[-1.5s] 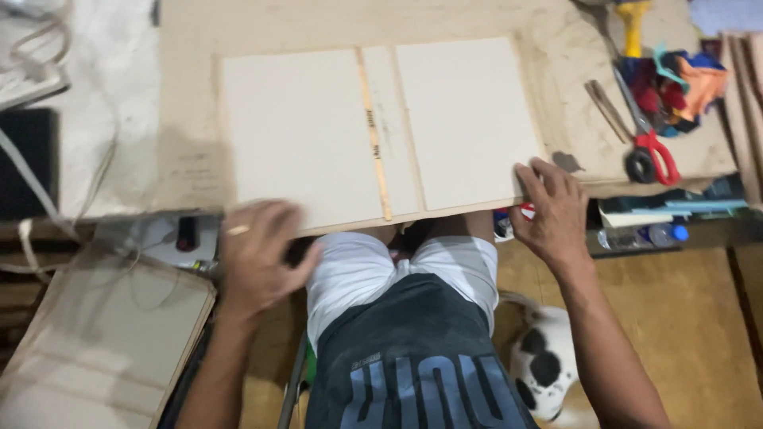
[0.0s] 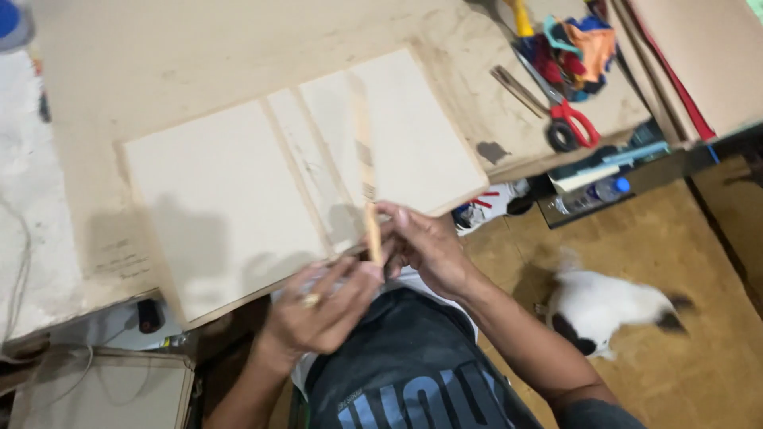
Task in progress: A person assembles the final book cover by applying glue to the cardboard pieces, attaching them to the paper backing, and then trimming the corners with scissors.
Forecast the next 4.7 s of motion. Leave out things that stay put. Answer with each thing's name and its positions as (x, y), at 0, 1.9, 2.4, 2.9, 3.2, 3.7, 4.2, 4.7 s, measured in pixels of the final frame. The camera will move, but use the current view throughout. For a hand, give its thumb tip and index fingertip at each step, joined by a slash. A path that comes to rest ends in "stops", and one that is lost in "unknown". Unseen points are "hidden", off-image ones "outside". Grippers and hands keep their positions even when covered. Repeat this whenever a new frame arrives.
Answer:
red book cover with cardboard panels: (304, 185) (307, 164) (310, 131) (291, 128) (281, 127) stops
thin wooden strip with black writing: (366, 173) outside stops
multicolored cloth bundle: (570, 57) (570, 57) (570, 57) (566, 36) (617, 12) (351, 160) (278, 22) (281, 39)
right hand: (396, 221)/(370, 214) (541, 112)/(522, 114) outside (536, 52)/(568, 27) (597, 17)/(599, 25) (375, 200)/(341, 168) (261, 23)/(283, 21) (275, 52)/(279, 45)

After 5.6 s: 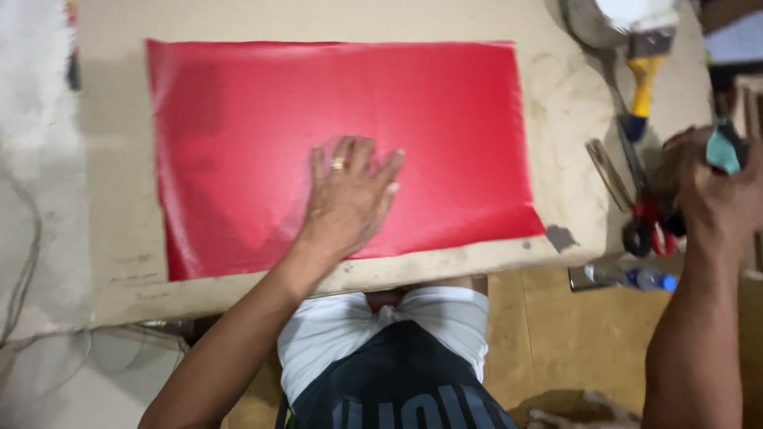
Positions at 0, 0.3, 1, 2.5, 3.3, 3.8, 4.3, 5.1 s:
red book cover with cardboard panels: (343, 153) (343, 153) (338, 154) (298, 154) (251, 135) (248, 138) (241, 139) (256, 139)
multicolored cloth bundle: (718, 155) (715, 164) (706, 193) stops
left hand: (393, 187)/(399, 151) (393, 189)/(399, 159) (412, 229)/(397, 187) (240, 169)/(231, 151) (232, 182)/(231, 169) (228, 188)/(241, 163) (233, 187)/(244, 156) (235, 182)/(236, 147)
right hand: (693, 140)/(719, 144) (642, 168)/(677, 151) (519, 211)/(548, 183) (400, 220)/(399, 191) (307, 241)/(296, 190) (301, 152)/(267, 95) (269, 197)/(234, 133) (316, 193)/(281, 158)

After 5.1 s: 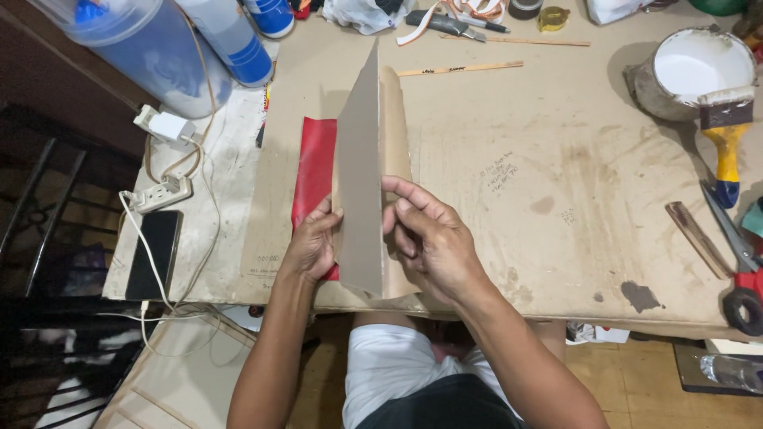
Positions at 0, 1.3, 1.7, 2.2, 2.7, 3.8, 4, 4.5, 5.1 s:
red book cover with cardboard panels: (360, 185) (365, 185) (353, 183) (363, 181) (363, 180) (413, 206) (420, 184) (460, 190) (447, 198)
left hand: (341, 211)/(346, 187) (342, 214)/(351, 197) (337, 215)/(348, 198) (340, 214)/(351, 194) (344, 212)/(351, 192) (444, 145)/(434, 141) (564, 138)/(565, 150) (644, 206)/(630, 189) (483, 238)/(468, 194)
right hand: (400, 205)/(380, 181) (450, 245)/(453, 249) (424, 201)/(408, 188) (405, 188)/(397, 158) (409, 202)/(411, 176) (640, 265)/(649, 259) (663, 278)/(665, 268) (687, 346)/(685, 332) (493, 234)/(490, 209)

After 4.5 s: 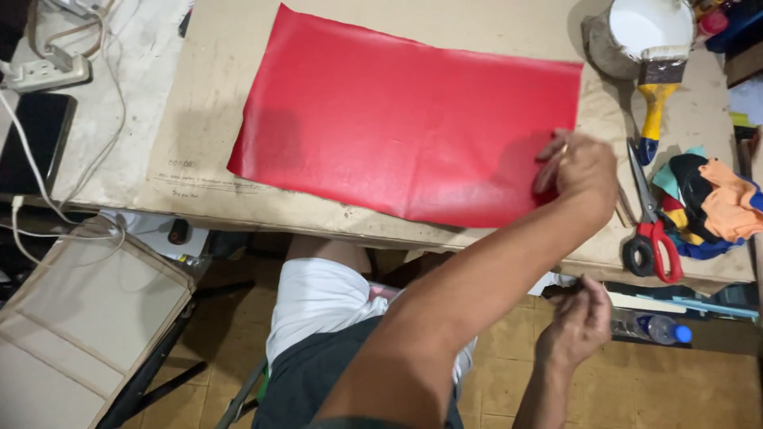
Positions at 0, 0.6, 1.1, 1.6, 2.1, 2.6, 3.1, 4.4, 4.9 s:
red book cover with cardboard panels: (408, 129) (390, 129) (390, 129) (390, 129) (390, 129) (390, 129) (390, 129) (390, 129) (384, 126)
flat brown smoothing tool: (622, 209) (622, 209) (622, 209) (621, 178) (458, 132) (419, 185) (410, 163) (388, 102) (359, 195)
left hand: (575, 158)/(565, 142) (419, 170)/(411, 123) (340, 194)/(299, 120) (410, 202)/(401, 134) (394, 200)/(374, 121) (400, 208)/(371, 117) (402, 219)/(365, 116) (332, 189)/(288, 107) (236, 90)/(237, 81)
right hand: (586, 290)/(587, 278) (429, 165)/(430, 140) (534, 127)/(541, 100) (601, 182)/(619, 163) (468, 130)/(443, 128) (424, 169)/(411, 171) (427, 137)/(404, 149) (400, 102)/(382, 109) (364, 204)/(358, 178)

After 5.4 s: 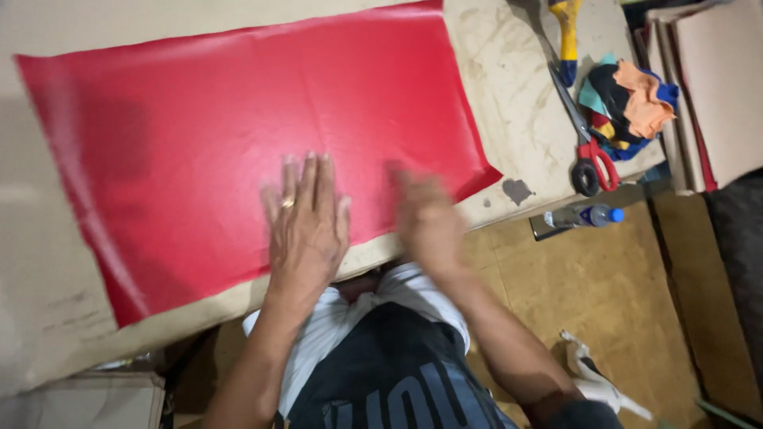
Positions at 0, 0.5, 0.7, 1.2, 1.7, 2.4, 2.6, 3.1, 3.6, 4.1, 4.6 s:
flat brown smoothing tool: (398, 176) (366, 207) (458, 102) (428, 53) outside (355, 175) (313, 21) (404, 130) (468, 169) (372, 213) (351, 108)
left hand: (343, 202)/(328, 155) (371, 239)/(299, 155) (367, 231)/(296, 155) (370, 235)/(289, 159) (371, 235)/(282, 158) (373, 236)/(274, 155) (373, 236)/(277, 157) (374, 235)/(280, 156) (369, 229)/(281, 153) (354, 236)/(308, 165) (207, 293)/(119, 251)
right hand: (404, 195)/(399, 171) (394, 213)/(374, 188) (470, 130)/(446, 100) (449, 80)/(418, 69) (440, 8)/(430, 7) (361, 167)/(337, 168) (332, 29)/(310, 31) (422, 131)/(395, 120) (489, 164)/(457, 162) (406, 224)/(379, 202) (358, 109)/(359, 131)

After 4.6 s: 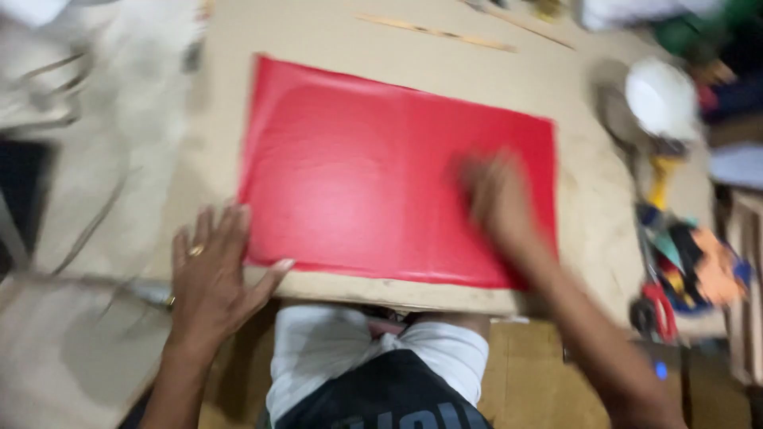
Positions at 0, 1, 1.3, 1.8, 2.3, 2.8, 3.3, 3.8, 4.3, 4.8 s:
flat brown smoothing tool: (465, 170) (314, 234) (308, 188) (274, 223) (257, 222) (270, 57) (268, 66) (245, 260) (316, 254) (379, 91)
left hand: (290, 266)/(246, 204) (250, 261)/(235, 225) (250, 264)/(230, 227) (251, 260)/(230, 226) (255, 262)/(204, 212) (251, 262)/(233, 230) (226, 261)/(222, 228) (214, 293)/(211, 221) (251, 260)/(234, 220) (262, 261)/(238, 221)
right hand: (473, 173)/(461, 190) (317, 230)/(309, 238) (308, 177)/(309, 195) (289, 213)/(287, 212) (266, 219)/(255, 215) (283, 73)/(280, 74) (291, 93)/(285, 91) (264, 270)/(247, 267) (325, 259)/(316, 256) (397, 104)/(379, 98)

